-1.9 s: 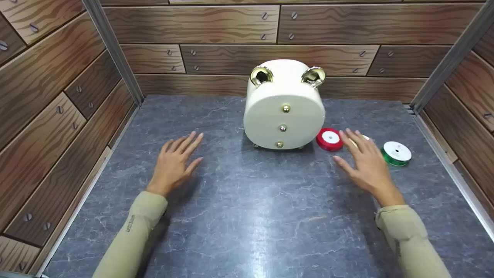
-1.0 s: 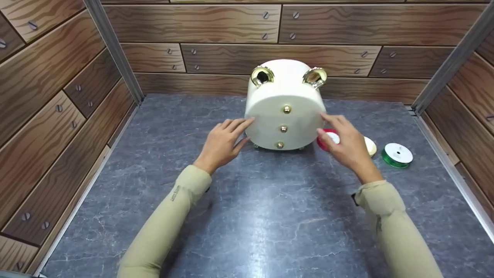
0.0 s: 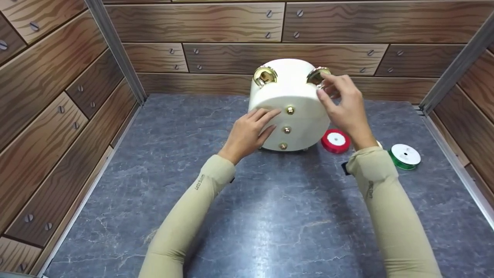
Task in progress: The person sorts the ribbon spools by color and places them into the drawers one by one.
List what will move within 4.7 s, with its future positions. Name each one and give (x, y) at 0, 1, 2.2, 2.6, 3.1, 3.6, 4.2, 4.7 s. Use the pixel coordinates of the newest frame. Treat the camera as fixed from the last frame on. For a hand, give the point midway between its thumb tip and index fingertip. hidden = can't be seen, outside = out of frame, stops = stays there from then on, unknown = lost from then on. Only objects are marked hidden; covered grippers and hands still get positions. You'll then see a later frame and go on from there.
cream arched drawer with gold knob: (290, 108) (291, 108) (291, 108) (291, 110) (291, 115) (291, 119) (291, 124) (293, 128)
left hand: (285, 123) (299, 117) (300, 116) (299, 117) (299, 124) (300, 129) (300, 135) (301, 139)
right hand: (325, 87) (313, 76) stops

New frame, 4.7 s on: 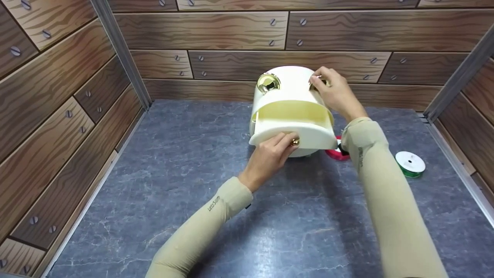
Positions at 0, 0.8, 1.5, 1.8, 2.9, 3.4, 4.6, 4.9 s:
red ribbon spool: (338, 151) (338, 151) (338, 151) (338, 151) (338, 151) (340, 144) (340, 140) (344, 130)
right hand: (316, 85) (316, 85) (316, 85) (318, 81) (339, 142) (339, 149) (343, 143) (347, 135)

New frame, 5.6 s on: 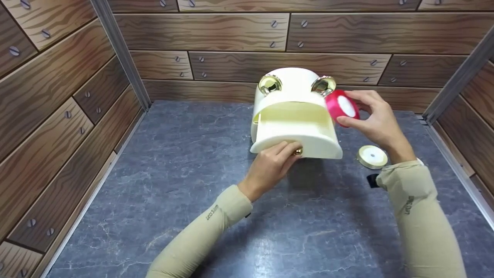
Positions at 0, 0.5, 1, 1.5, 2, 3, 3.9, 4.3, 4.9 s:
cream arched drawer with gold knob: (298, 143) (298, 143) (297, 143) (298, 144) (298, 145) (299, 144) (298, 141) (297, 134) (296, 127)
red ribbon spool: (342, 107) (315, 114) (307, 118) (307, 124) (305, 128) (304, 128) (304, 125) (304, 120) (303, 112)
left hand: (307, 155) (307, 154) (306, 155) (308, 157) (308, 157) (307, 156) (306, 152) (307, 146) (305, 137)
right hand: (345, 111) (319, 118) (311, 122) (311, 128) (311, 132) (317, 123) (325, 86) stops

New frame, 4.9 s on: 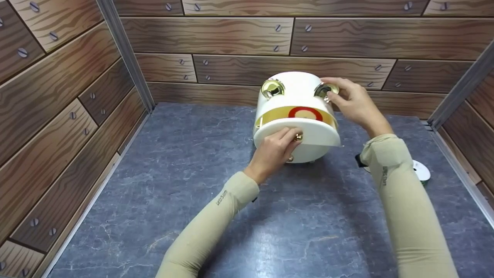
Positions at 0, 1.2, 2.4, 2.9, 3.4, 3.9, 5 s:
cream arched drawer with gold knob: (299, 131) (297, 124) (297, 120) stops
left hand: (308, 142) (306, 133) (306, 127) (306, 127) (307, 127) (307, 127) (302, 148)

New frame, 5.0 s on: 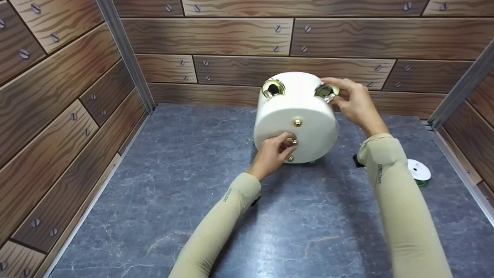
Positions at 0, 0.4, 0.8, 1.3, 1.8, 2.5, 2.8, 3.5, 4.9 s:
cream rectangular drawer with gold knob: (294, 142) (294, 142) (295, 143) (296, 145) (296, 148) (296, 153) (297, 156) (298, 159) (299, 168)
left hand: (302, 148) (303, 146) (303, 147) (303, 150) (303, 155) (303, 163) (305, 167) (305, 173) (306, 185)

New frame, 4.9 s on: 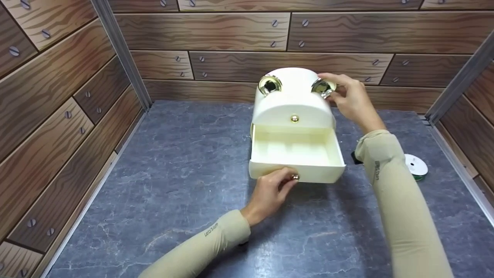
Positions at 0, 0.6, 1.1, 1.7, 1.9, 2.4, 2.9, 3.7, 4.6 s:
cream ribbon spool: hidden hidden hidden hidden (372, 157) (372, 157) (372, 157) (369, 157) (364, 146)
right hand: (329, 92) (329, 91) (329, 91) (336, 90) (345, 102) (370, 140) (373, 155) (370, 159) (365, 150)

